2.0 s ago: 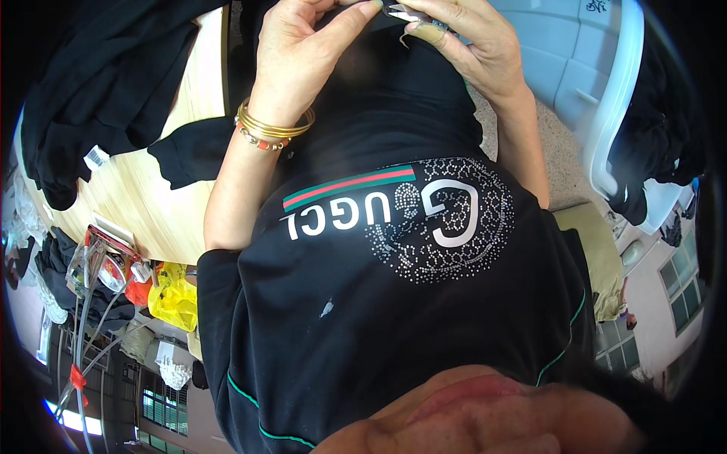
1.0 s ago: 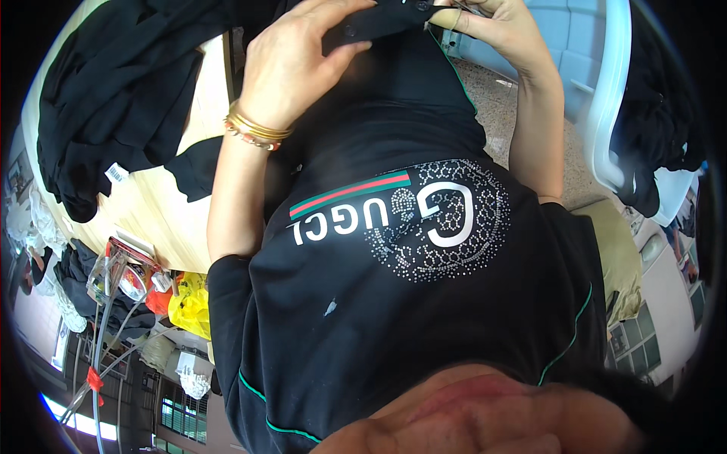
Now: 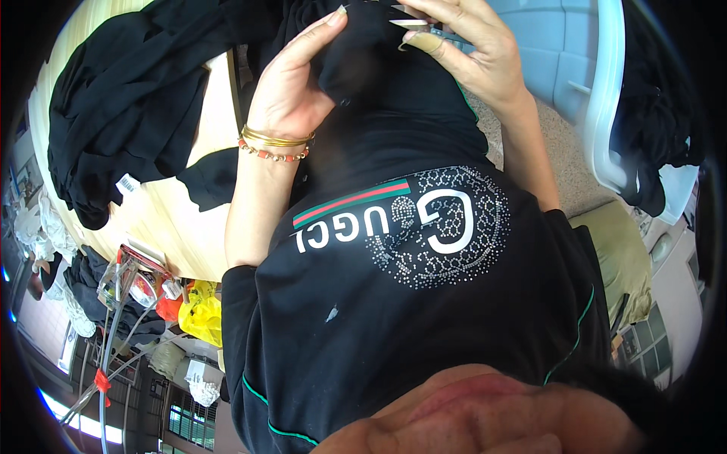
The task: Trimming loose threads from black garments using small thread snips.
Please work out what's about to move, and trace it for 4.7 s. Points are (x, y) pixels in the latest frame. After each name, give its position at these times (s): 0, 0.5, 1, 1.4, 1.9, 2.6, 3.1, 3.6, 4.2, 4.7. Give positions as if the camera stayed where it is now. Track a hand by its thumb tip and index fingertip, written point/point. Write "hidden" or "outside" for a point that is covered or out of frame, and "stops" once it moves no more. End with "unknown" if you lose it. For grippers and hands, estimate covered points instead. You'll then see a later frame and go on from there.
small thread snips: (425, 25) (423, 29) (438, 16) (501, 1) (426, 23) (443, 11) outside (417, 18) outside outside
black long-sleeved garment: (153, 79) (150, 78) (155, 76) (146, 97) (150, 97) (146, 101) (142, 100) (139, 108) (125, 112) (109, 119)
left hand: (319, 23)/(339, 12) (323, 26)/(340, 13) (328, 22)/(339, 9) (346, 30)/(357, 14) (330, 31)/(351, 9) (366, 28)/(381, 10) (364, 31)/(376, 12) (359, 23)/(373, 10) (352, 14)/outside (38, 328)/(36, 327)
right hand: (411, 40)/outside (402, 36)/outside (402, 30)/outside outside (413, 36)/outside (399, 23)/(394, 8) outside (396, 30)/outside (415, 6)/outside outside

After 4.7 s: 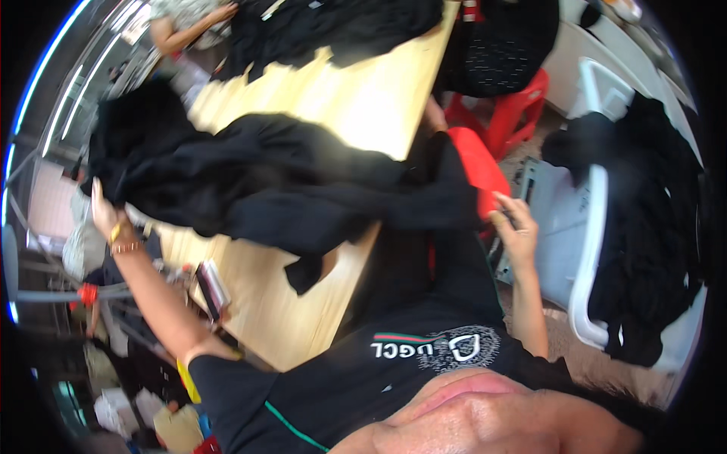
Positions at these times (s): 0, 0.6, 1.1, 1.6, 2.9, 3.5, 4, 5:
small thread snips: (508, 215) (506, 221) (610, 240) (679, 268) hidden hidden hidden hidden
black long-sleeved garment: (267, 182) (288, 159) (247, 146) stops
bunch of black garments: hidden hidden hidden hidden (638, 290) (645, 275) (648, 274) (620, 256)
left hand: (98, 195)/(93, 192) (264, 172)/(253, 143) (310, 89)/(307, 59) (574, 232)/(597, 201) (604, 290)/(612, 283) (608, 284)/(619, 278) (609, 281)/(621, 274) (615, 260)/(626, 232)
right hand: (487, 212)/(491, 192) (490, 224)/(497, 204) (605, 235)/(605, 226) (670, 249)/(678, 257) (631, 235)/(642, 217) (633, 219)/(641, 201) (645, 219)/(652, 202) (607, 309)/(621, 286)

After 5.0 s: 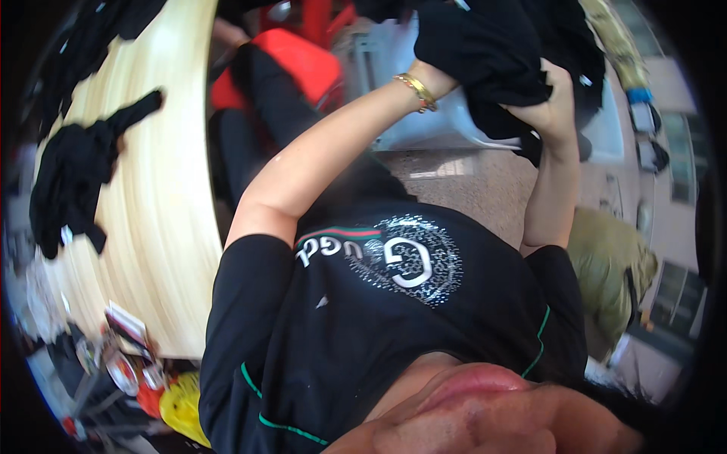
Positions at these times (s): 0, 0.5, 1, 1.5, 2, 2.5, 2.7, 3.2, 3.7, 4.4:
small thread snips: hidden (258, 189) (328, 73) (557, 61) (521, 49) (553, 52) hidden hidden hidden hidden
bunch of black garments: (483, 51) (206, 176) (245, 182) (282, 145) (288, 136) (287, 142) (282, 147) (279, 171) (215, 293) (215, 293)
black garment: hidden hidden hidden hidden hidden hidden (535, 102) (535, 62) (539, 80) (533, 81)
left hand: (481, 60)/(479, 31) (218, 200)/(210, 176) (134, 224)/(131, 211) (278, 152)/(269, 122) (272, 160)/(264, 123) (249, 160)/(227, 135) (243, 169)/(224, 151) (248, 186)/(221, 163) (250, 164)/(218, 130) (352, 121)/(343, 47)
right hand: (498, 99)/(499, 70) (252, 257)/(247, 198) (314, 105)/(305, 75) (533, 55)/(543, 57) (513, 59)/(517, 37) (533, 54)/(549, 32) (540, 52)/(557, 33) (540, 51)/(552, 47) (549, 68)/(556, 64) (561, 78)/(570, 50)

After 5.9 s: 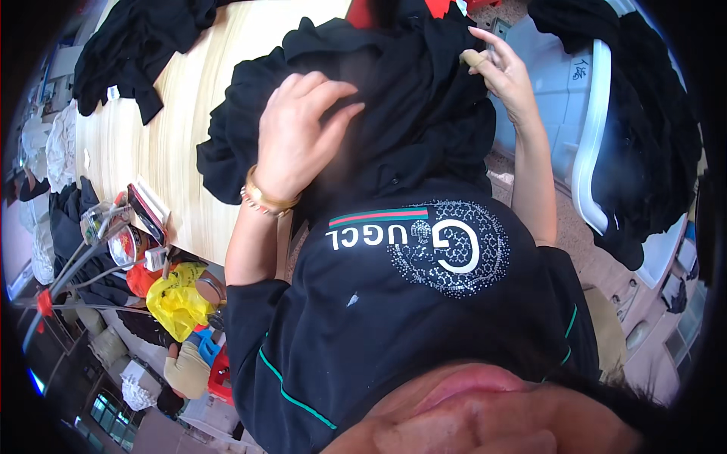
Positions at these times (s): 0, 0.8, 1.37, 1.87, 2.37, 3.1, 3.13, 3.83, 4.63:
small thread snips: (488, 54) (533, 109) (524, 70) (515, 41) (483, 55) (546, 45) (552, 47) (516, 53) (447, 54)
black garment: (392, 102) (335, 114) (369, 63) (364, 124) (377, 112) (402, 108) (405, 106) (381, 107) hidden
left hand: (348, 108)/(345, 91) (149, 132)/(139, 116) (250, 56)/outside (283, 143)/(288, 119) (362, 45)/(365, 38) (421, 38)/(413, 2) (432, 36)/(425, 3) (373, 34)/(382, 23) unknown
right hand: (469, 57)/(464, 34) (496, 145)/(498, 126) unknown

